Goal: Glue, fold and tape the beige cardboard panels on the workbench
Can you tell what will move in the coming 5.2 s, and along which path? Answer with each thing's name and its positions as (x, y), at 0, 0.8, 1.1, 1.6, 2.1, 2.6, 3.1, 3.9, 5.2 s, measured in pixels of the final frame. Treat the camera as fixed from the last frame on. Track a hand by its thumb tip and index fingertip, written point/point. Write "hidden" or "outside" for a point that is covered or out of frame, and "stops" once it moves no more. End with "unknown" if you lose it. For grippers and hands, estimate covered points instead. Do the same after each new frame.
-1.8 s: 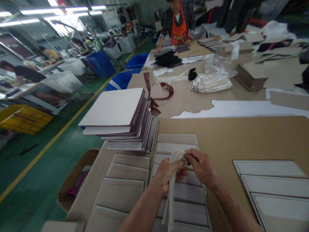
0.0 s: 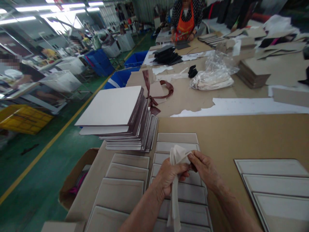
bundle of white tape strips: (175, 179) (175, 179) (174, 179) (176, 178) (174, 180) (161, 179) (159, 173) (165, 177) (159, 155)
white tape strip: hidden hidden hidden hidden hidden (183, 150) (178, 167) (184, 169) (178, 139)
left hand: (190, 166)/(189, 162) (189, 162)/(189, 162) (187, 162)/(186, 162) (185, 157)/(182, 155) (185, 163)/(180, 158) (172, 161)/(169, 159) (162, 147)/(163, 148) (186, 179)/(182, 163) (162, 139)/(162, 142)
right hand: (187, 154)/(189, 163) (186, 158)/(188, 167) (188, 158)/(183, 153) (187, 161)/(184, 160) (186, 158)/(186, 161) (205, 146)/(206, 149) (199, 152)/(202, 157) (191, 157)/(192, 164) (196, 138)/(199, 142)

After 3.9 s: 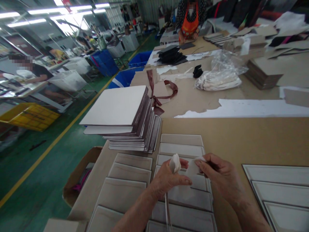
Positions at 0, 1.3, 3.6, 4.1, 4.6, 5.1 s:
bundle of white tape strips: (169, 180) (162, 157) (164, 154) (167, 157) (166, 157) (160, 157)
white tape strip: (189, 173) (182, 141) (181, 140) stops
left hand: (192, 184)/(187, 166) (165, 140)/(165, 143) (164, 138)/(159, 137) (164, 138)/(166, 137) (164, 140)/(167, 136) (160, 138)/(162, 137)
right hand: (198, 161)/(198, 168) (202, 141)/(204, 144) (197, 138)/(199, 140) (194, 142)/(190, 142) (202, 146)/(195, 139) (204, 145)/(196, 142)

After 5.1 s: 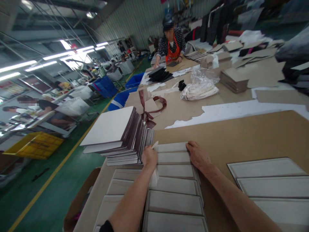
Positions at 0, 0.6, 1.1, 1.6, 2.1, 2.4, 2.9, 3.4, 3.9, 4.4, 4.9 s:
bundle of white tape strips: (154, 168) (138, 219) outside outside hidden hidden outside outside outside outside outside
right hand: (192, 150)/(186, 149) (189, 180)/(184, 178) outside outside outside outside outside outside outside outside outside

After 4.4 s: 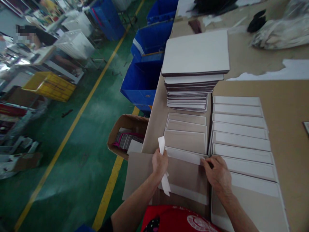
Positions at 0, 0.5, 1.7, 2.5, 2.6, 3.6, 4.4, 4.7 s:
bundle of white tape strips: (163, 165) (164, 165) (163, 165) (160, 164) (161, 164) (162, 168) (170, 177) (165, 172)
left hand: (165, 150)/(165, 152) (166, 150)/(166, 153) (166, 150)/(165, 151) (163, 150)/(163, 150) (164, 150)/(163, 151) (170, 152)/(170, 157) (184, 164)/(182, 163) (178, 158)/(177, 159)
right hand: (203, 159)/(205, 163) (203, 158)/(205, 163) (202, 156)/(206, 157) (204, 159)/(201, 159) (202, 159)/(200, 159) (200, 169)/(200, 158) (198, 149)/(200, 152) (202, 149)/(203, 151)

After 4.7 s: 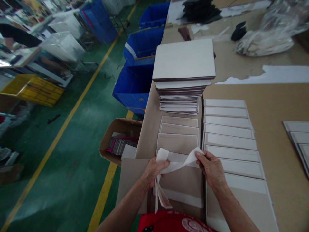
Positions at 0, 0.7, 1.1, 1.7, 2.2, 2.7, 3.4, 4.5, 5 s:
bundle of white tape strips: (159, 178) (155, 174) (163, 183) (171, 179) (164, 180) (151, 166) (155, 148) stops
white tape strip: (181, 164) (192, 177) (180, 168) (181, 182) (173, 173) (179, 157) (176, 139) stops
left hand: (171, 162)/(171, 163) (169, 160)/(169, 160) (187, 177)/(185, 173) (188, 184)/(185, 161) (179, 171)/(179, 167) (162, 159)/(160, 159) (160, 138)/(157, 137) (160, 136)/(156, 133) (160, 136)/(156, 133)
right hand: (195, 152)/(196, 154) (189, 161)/(192, 171) (185, 158)/(180, 155) (186, 151)/(183, 145) (197, 155)/(188, 153) (199, 151)/(198, 154) (192, 139)/(194, 143) (192, 139)/(193, 142) (193, 138)/(196, 139)

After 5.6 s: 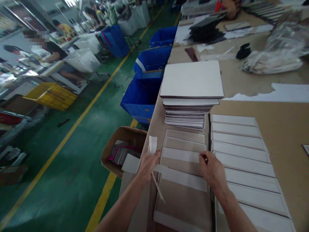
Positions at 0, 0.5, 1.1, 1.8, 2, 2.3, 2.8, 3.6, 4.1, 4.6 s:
bundle of white tape strips: (153, 166) (171, 184) (157, 175) (161, 154) (161, 154) (161, 153) (161, 153) (156, 151) (171, 171) (173, 171)
white tape strip: hidden (180, 164) (184, 158) (183, 142) stops
left hand: (161, 151)/(161, 154) (184, 175)/(182, 178) (169, 160)/(166, 158) (167, 142)/(164, 139) (167, 141)/(164, 138) (167, 140)/(164, 138) (167, 140)/(164, 138) (162, 134)/(161, 136) (187, 156)/(186, 159) (187, 155)/(186, 156)
right hand: (199, 155)/(197, 156) (186, 157)/(185, 159) (201, 156)/(202, 159) (200, 146)/(202, 150) (199, 147)/(202, 151) (199, 146)/(202, 151) (199, 146)/(202, 150) (204, 148)/(201, 149) (181, 149)/(181, 149) (190, 146)/(186, 147)

